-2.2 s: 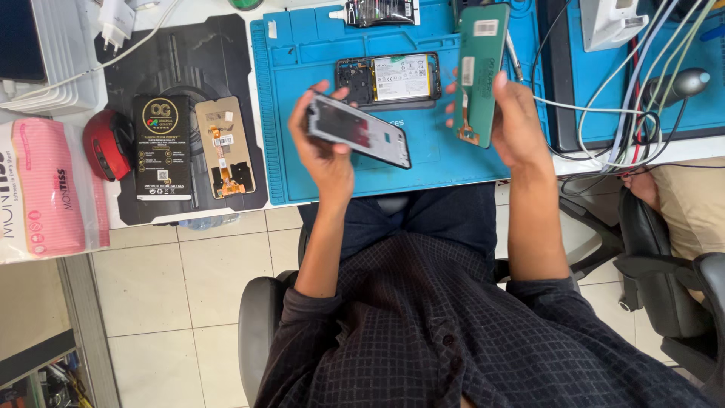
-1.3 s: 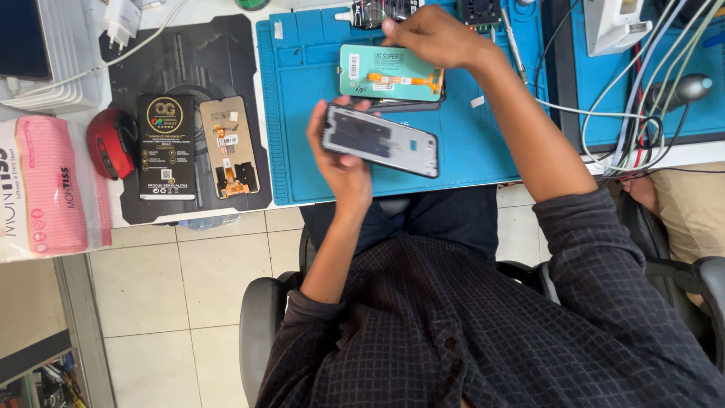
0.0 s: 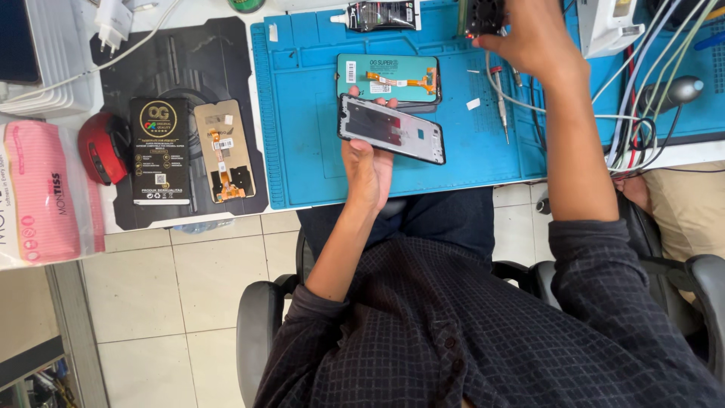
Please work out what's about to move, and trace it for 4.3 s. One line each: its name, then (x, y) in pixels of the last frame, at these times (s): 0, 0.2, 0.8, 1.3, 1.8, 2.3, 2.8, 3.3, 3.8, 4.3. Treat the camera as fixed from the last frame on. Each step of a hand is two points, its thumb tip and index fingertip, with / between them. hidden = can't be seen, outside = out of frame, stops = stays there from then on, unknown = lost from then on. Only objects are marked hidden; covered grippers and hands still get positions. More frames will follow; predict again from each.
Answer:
silver and black phone frame: (392, 129) (397, 125) (406, 140) (403, 127) (403, 125) (404, 125) (401, 118) (406, 122) stops
green and black fan lamp: (477, 40) (476, 44) (454, 99) (453, 96) (464, 88) (468, 57) (446, 142) (446, 121) (447, 67) (430, 168)
left hand: (357, 147)/(356, 91) (370, 142)/(363, 90) (366, 107)/(421, 99) (372, 99)/(418, 93) (372, 97)/(420, 92) (374, 97)/(422, 93) (365, 97)/(416, 93) (373, 99)/(420, 99) (374, 98)/(428, 103) (372, 98)/(425, 90)

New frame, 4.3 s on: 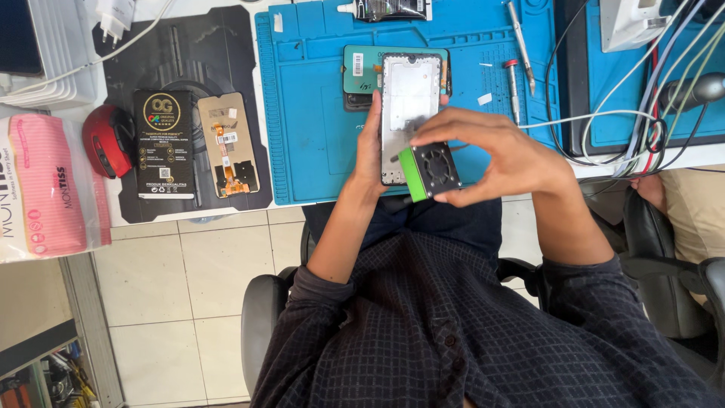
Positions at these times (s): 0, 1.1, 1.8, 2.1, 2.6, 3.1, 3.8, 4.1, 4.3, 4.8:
silver and black phone frame: (410, 117) (410, 123) (399, 113) (399, 114) (403, 115) (405, 116) (396, 112) (393, 108) (388, 106) (385, 110)
green and black fan lamp: (429, 170) (478, 77) (472, 123) (469, 134) (484, 49) (506, 37) (468, 128) (484, 111) (494, 101) (494, 104)
left hand: (372, 94)/(428, 86) (374, 97)/(427, 86) (358, 92)/(422, 89) (358, 98)/(416, 82) (361, 100)/(421, 81) (361, 102)/(422, 84) (358, 114)/(408, 75) (349, 106)/(404, 70) (344, 102)/(398, 69) (342, 120)/(397, 73)
right hand: (442, 201)/(416, 143) (463, 113)/(496, 40) (473, 161)/(471, 94) (476, 171)/(463, 107) (469, 89)/(502, 20) (483, 82)/(531, 0) (472, 166)/(464, 98) (484, 149)/(486, 79) (490, 141)/(502, 72) (490, 144)/(500, 75)

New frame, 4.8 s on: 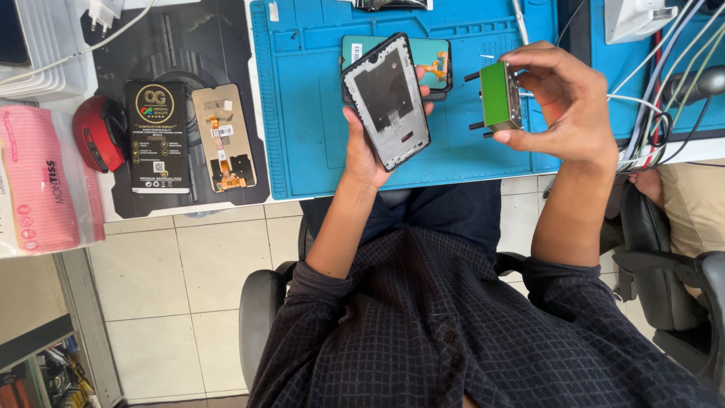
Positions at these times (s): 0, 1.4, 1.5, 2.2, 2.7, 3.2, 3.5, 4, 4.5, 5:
silver and black phone frame: (386, 102) (374, 90) (374, 90) (374, 91) (375, 89) (399, 104) (397, 106) (393, 104) stops
green and black fan lamp: (501, 97) (462, 109) (463, 108) (460, 115) (482, 103) (455, 105) (446, 92) (439, 95) (429, 94) (429, 93)
left hand: (342, 113)/(399, 63) (328, 95)/(377, 49) (327, 95)/(377, 49) (326, 95)/(375, 50) (328, 94)/(376, 49) (401, 119)/(418, 81) (432, 131)/(411, 78) (431, 126)/(414, 77) (422, 121)/(406, 81) (420, 121)/(411, 85)
right hand: (495, 139)/(509, 66) (463, 147)/(429, 140) (462, 146)/(428, 139) (459, 148)/(443, 144) (478, 132)/(477, 126) (455, 140)/(488, 86) (446, 130)/(483, 75) (435, 140)/(479, 77) (450, 145)/(460, 134) (442, 140)/(441, 134)

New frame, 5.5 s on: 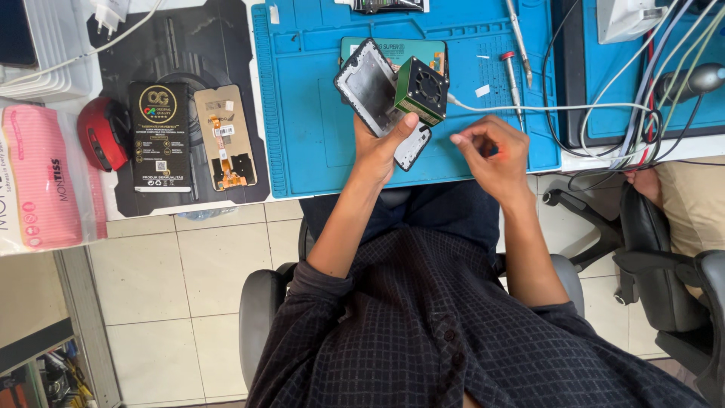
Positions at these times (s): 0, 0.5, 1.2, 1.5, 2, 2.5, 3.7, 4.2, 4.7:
silver and black phone frame: (383, 104) (384, 103) (392, 106) (392, 108) (392, 103) (408, 104) (401, 106) (400, 98) (413, 107)
green and black fan lamp: (421, 91) (422, 89) (434, 87) (448, 100) (450, 125) (464, 63) (469, 65) (442, 131) (466, 52)
left hand: (414, 118)/(398, 79) (414, 115)/(396, 75) (400, 108)/(401, 74) (357, 100)/(403, 80) (358, 102)/(399, 75) (375, 98)/(420, 84) (367, 94)/(416, 79) (365, 93)/(406, 76) (380, 93)/(429, 86)
right hand: (455, 137)/(464, 139) (540, 80)/(550, 89) (431, 124)/(460, 39) (449, 132)/(483, 42) (457, 153)/(462, 75) (454, 107)/(496, 26) (463, 102)/(503, 18) (453, 162)/(448, 74) (455, 95)/(503, 10)

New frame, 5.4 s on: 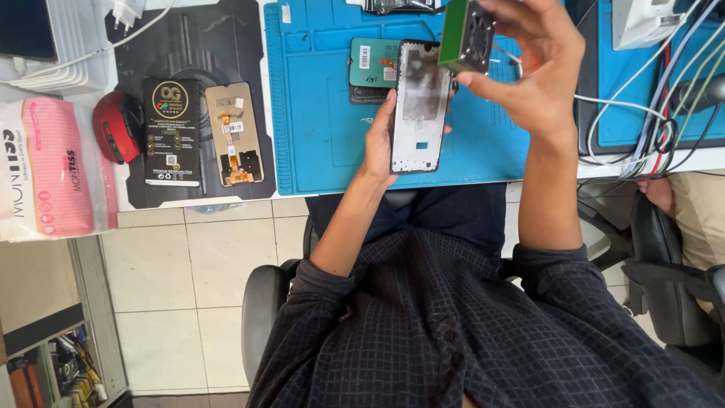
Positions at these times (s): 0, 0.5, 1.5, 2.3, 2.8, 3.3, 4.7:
green and black fan lamp: (467, 36) (440, 97) (441, 80) (445, 88) (446, 93) (435, 117) (430, 109)
right hand: (459, 80)/outside (450, 132)/(462, 39) (439, 132)/(456, 36) (440, 135)/(473, 30) (445, 136)/(483, 34) (441, 148)/(466, 57) (436, 140)/(452, 58)

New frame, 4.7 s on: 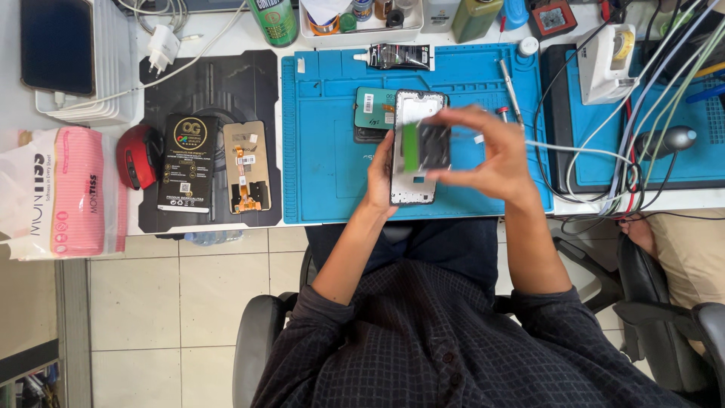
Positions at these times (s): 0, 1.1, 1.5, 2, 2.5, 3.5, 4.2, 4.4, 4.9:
green and black fan lamp: (427, 147) (440, 115) (425, 148) (468, 101) (433, 178) (429, 170) (436, 143) (462, 100) (454, 102)
left hand: (388, 135)/(421, 131) (389, 133)/(429, 133) (389, 135)/(425, 135) (386, 132)/(428, 123) (379, 132)/(413, 120) (384, 135)/(414, 122) (392, 136)/(429, 136) stops
right hand: (432, 174)/(445, 107) (436, 155)/(455, 91) (434, 176)/(440, 111) (460, 136)/(494, 68) (447, 203)/(438, 140) (445, 196)/(436, 138) (443, 174)/(450, 108) (449, 141)/(479, 75) (441, 148)/(484, 63)

